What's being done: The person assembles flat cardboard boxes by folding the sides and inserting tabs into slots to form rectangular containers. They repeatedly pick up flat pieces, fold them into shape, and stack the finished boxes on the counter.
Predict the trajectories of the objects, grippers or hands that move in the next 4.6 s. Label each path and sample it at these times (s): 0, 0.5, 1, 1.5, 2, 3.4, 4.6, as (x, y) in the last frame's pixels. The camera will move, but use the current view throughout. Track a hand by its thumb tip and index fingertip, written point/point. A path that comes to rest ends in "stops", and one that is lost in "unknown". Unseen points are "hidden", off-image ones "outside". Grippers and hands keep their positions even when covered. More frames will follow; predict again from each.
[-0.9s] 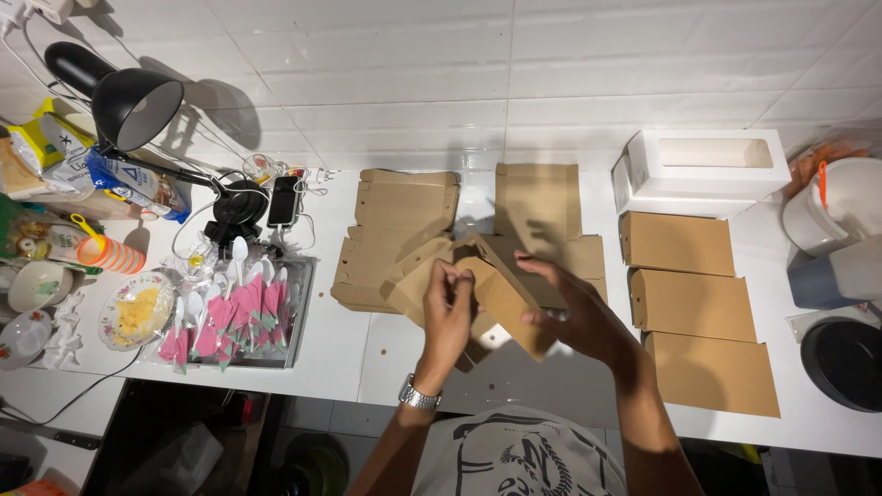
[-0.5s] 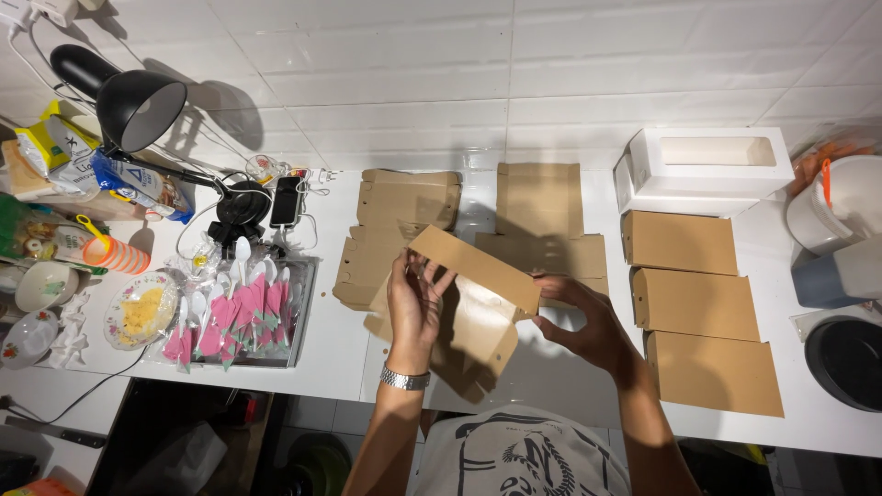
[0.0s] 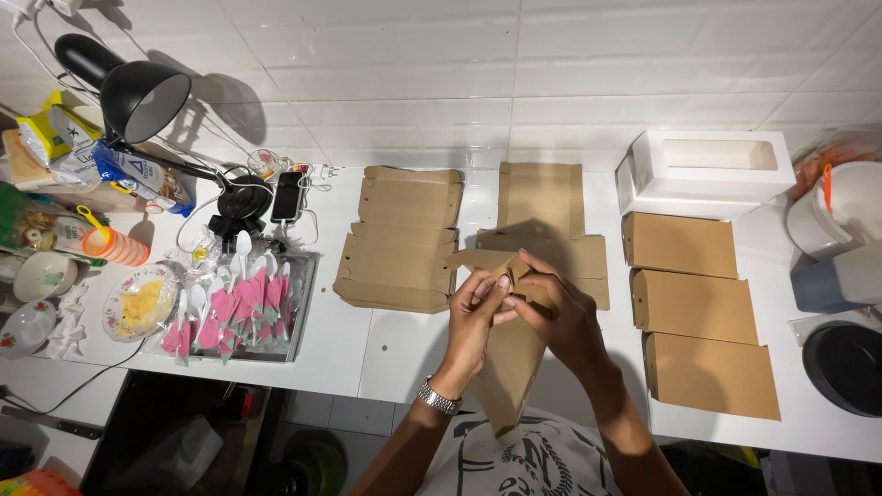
brown cardboard box with tabs: (504, 324) (489, 297) (489, 291) (495, 328) (480, 325) (416, 243) (402, 233)
left hand: (505, 280)/(506, 287) (509, 282)/(507, 312) (469, 277)/(481, 282) (527, 305)/(521, 304) (467, 291)/(460, 297) (357, 243)/(362, 243) (385, 279)/(380, 252)
right hand: (514, 298)/(522, 287) (517, 285)/(520, 294) (507, 321)/(509, 276) (523, 292)/(523, 297) (540, 291)/(516, 278) (472, 238)/(472, 230) (411, 270)/(431, 255)

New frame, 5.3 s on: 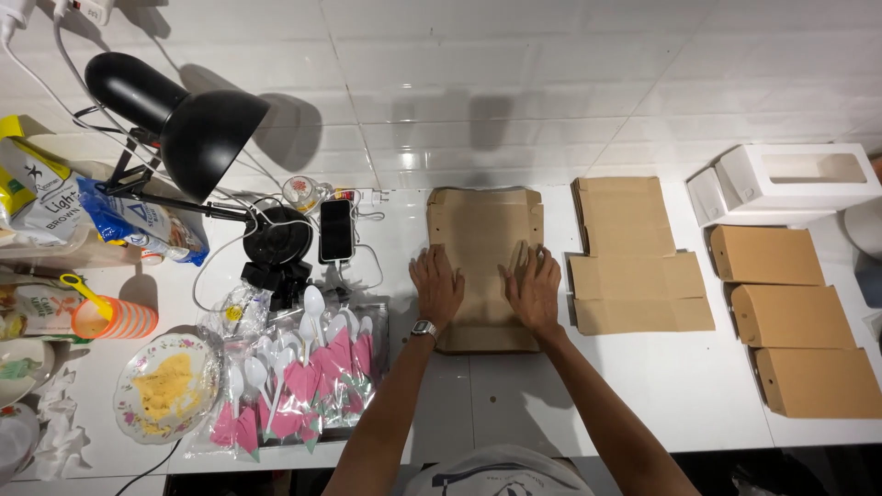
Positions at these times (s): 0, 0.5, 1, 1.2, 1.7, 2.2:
left hand: (459, 273)/(443, 245) (470, 223)/(467, 193) (463, 220)/(463, 191) (476, 267)/(466, 241) (467, 304)/(443, 274) (557, 349)/(553, 329)
right hand: (507, 270)/(529, 248) (485, 225)/(504, 193) (499, 221)/(510, 190) (501, 267)/(518, 241) (551, 301)/(549, 283) (847, 372)/outside

